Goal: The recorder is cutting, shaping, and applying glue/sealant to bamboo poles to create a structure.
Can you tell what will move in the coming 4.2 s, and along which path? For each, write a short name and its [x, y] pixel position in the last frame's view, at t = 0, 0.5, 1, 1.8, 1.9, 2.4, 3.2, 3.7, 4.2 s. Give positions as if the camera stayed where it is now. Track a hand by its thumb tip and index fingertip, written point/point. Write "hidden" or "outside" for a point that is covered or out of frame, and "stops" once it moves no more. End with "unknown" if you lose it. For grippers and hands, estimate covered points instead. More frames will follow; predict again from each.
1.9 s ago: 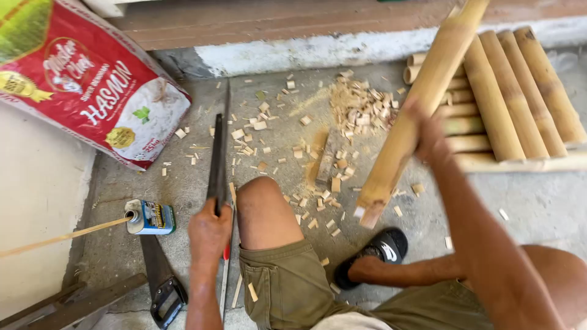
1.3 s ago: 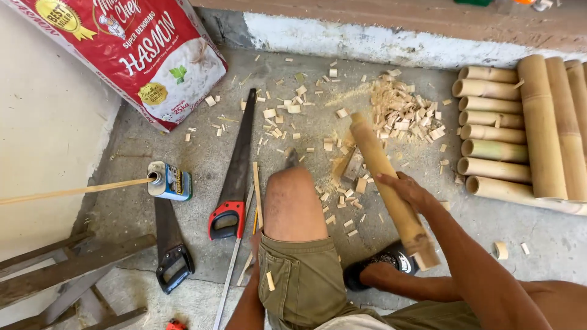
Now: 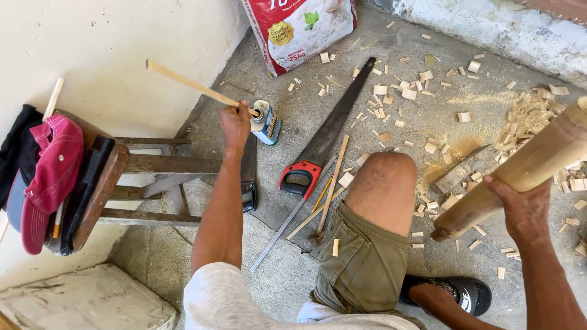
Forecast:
notched bamboo pole: [515, 174] [513, 182] [507, 180] [512, 178] [511, 179] [510, 180] [507, 175] [517, 204] [548, 213]
long bamboo applicator stick with green tip: [202, 89] [177, 86] [170, 102] [215, 174] [217, 177] [215, 181] [209, 189] [203, 183] [324, 162]
left hand: [244, 102]/[249, 112] [228, 95]/[229, 107] [223, 101]/[226, 113] [241, 140]/[237, 137] [241, 143]/[238, 140] [240, 143]/[238, 141] [234, 147]/[233, 146] [231, 155]/[236, 154] [401, 169]/[404, 166]
right hand: [486, 180]/[526, 167] [487, 190]/[522, 173] [475, 190]/[508, 173] [482, 190]/[515, 173] [480, 191]/[518, 171] [482, 186]/[521, 168] [476, 182]/[526, 167] [493, 207]/[532, 186] [526, 230]/[567, 206]

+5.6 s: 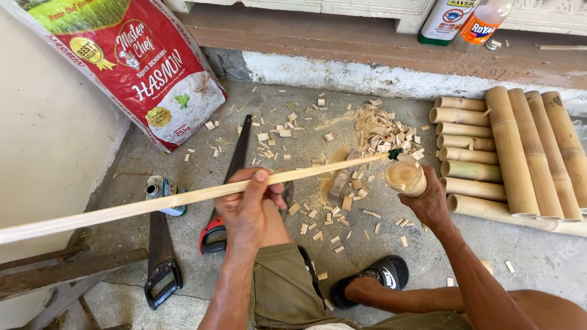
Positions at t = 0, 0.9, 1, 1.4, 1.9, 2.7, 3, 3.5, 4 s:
notched bamboo pole: [408, 181] [423, 175] [423, 175] [418, 181] [411, 178] [413, 179] [417, 177] [415, 177] [416, 182]
long bamboo applicator stick with green tip: [211, 192] [216, 205] [215, 204] [220, 213] [263, 231] [267, 235] [271, 239] [258, 233] [229, 211]
left hand: [260, 175]/[267, 172] [261, 190]/[266, 186] [261, 185]/[267, 182] [261, 195]/[266, 190] [316, 204]/[322, 198] [309, 213]/[315, 206] [305, 221]/[310, 215] [296, 212]/[299, 203] [275, 192]/[280, 189]
right hand: [398, 196]/[414, 170] [403, 193]/[426, 172] [402, 193]/[426, 172] [400, 194]/[424, 173] [400, 197]/[420, 173] [401, 199]/[422, 175] [404, 198]/[425, 177] [405, 199]/[424, 176] [403, 201]/[424, 181]

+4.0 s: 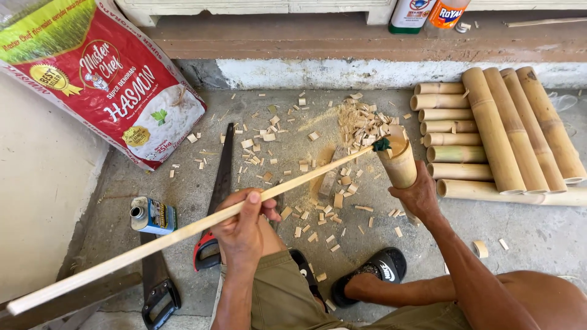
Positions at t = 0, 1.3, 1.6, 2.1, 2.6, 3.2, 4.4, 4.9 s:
notched bamboo pole: [401, 169] [396, 168] [397, 168] [400, 167] [395, 173] [407, 174] [383, 180] [382, 181]
long bamboo applicator stick with green tip: [209, 221] [224, 193] [222, 194] [218, 203] [196, 211] [189, 226] [198, 229] [196, 223]
left hand: [254, 196]/[260, 193] [253, 178]/[259, 174] [251, 177]/[256, 174] [255, 183]/[261, 178] [237, 195]/[242, 192] [252, 207]/[255, 204] [271, 201]/[273, 193] [266, 200]/[268, 191]
right hand: [390, 189]/[408, 167] [384, 189]/[402, 165] [385, 190]/[403, 167] [385, 189]/[406, 161] [385, 191]/[401, 165] [394, 175]/[405, 160] [388, 204]/[388, 174] [387, 208]/[386, 178]

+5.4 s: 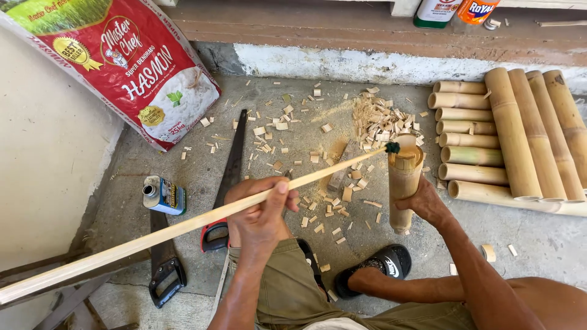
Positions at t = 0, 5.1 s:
notched bamboo pole: [404, 186] [397, 156]
long bamboo applicator stick with green tip: [209, 217] [84, 308]
left hand: [284, 187]/[287, 182] [102, 251]/[108, 249]
right hand: [395, 207]/[400, 181] [425, 131]/[403, 130]

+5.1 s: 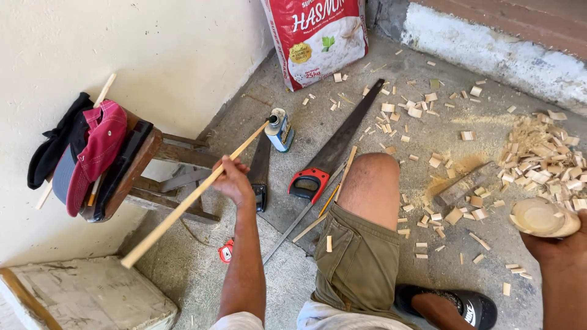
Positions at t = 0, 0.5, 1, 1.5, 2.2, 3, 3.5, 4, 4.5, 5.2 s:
notched bamboo pole: [548, 220] [545, 229] [561, 244] outside [586, 274] [585, 276] outside outside outside outside
long bamboo applicator stick with green tip: [200, 190] [236, 184] [337, 183] [379, 213] [402, 196] [381, 211] [372, 209] [457, 271] [449, 275] [432, 266]
left hand: [227, 155]/[231, 155] [238, 171]/[247, 172] [396, 186]/[398, 185] [492, 251]/[495, 248] [485, 226]/[491, 224] [439, 223]/[444, 219] [422, 219]/[428, 217] [496, 277]/[503, 271] [476, 279]/[484, 272] [459, 268]/[467, 261]
right hand: outside/[581, 196] [575, 222]/[551, 207] outside/[564, 229] outside outside outside outside outside outside outside

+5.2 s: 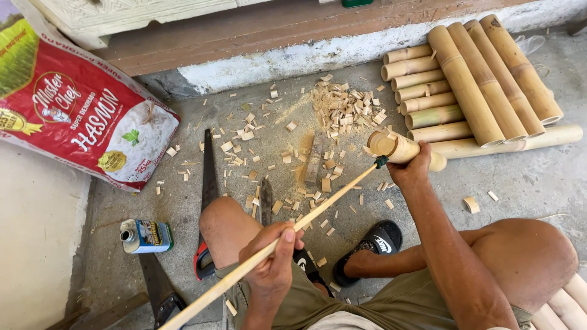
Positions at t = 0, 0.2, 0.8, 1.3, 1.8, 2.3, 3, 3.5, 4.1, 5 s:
notched bamboo pole: [406, 152] [408, 152] [399, 151] [393, 154] [393, 157] [394, 156] [396, 156] [397, 158] [398, 156] [402, 157]
long bamboo applicator stick with green tip: [271, 248] [249, 241] [205, 240] [210, 231] [211, 221] [210, 232] [211, 225] [205, 244] [199, 254] [231, 249]
left hand: [286, 233]/[289, 224] [257, 233]/[258, 223] [241, 218]/[246, 212] [246, 209]/[251, 201] [248, 202]/[252, 195] [249, 204]/[254, 197] [248, 200]/[253, 195] [249, 220]/[252, 213] [259, 224]/[264, 219] [262, 225]/[266, 216]
right hand: [422, 140]/[405, 139] [424, 139]/[407, 138] [417, 141]/[396, 135] [413, 141]/[392, 139] [411, 143]/[388, 139] [411, 142]/[389, 139] [414, 143]/[392, 138] [413, 139]/[392, 139] stops

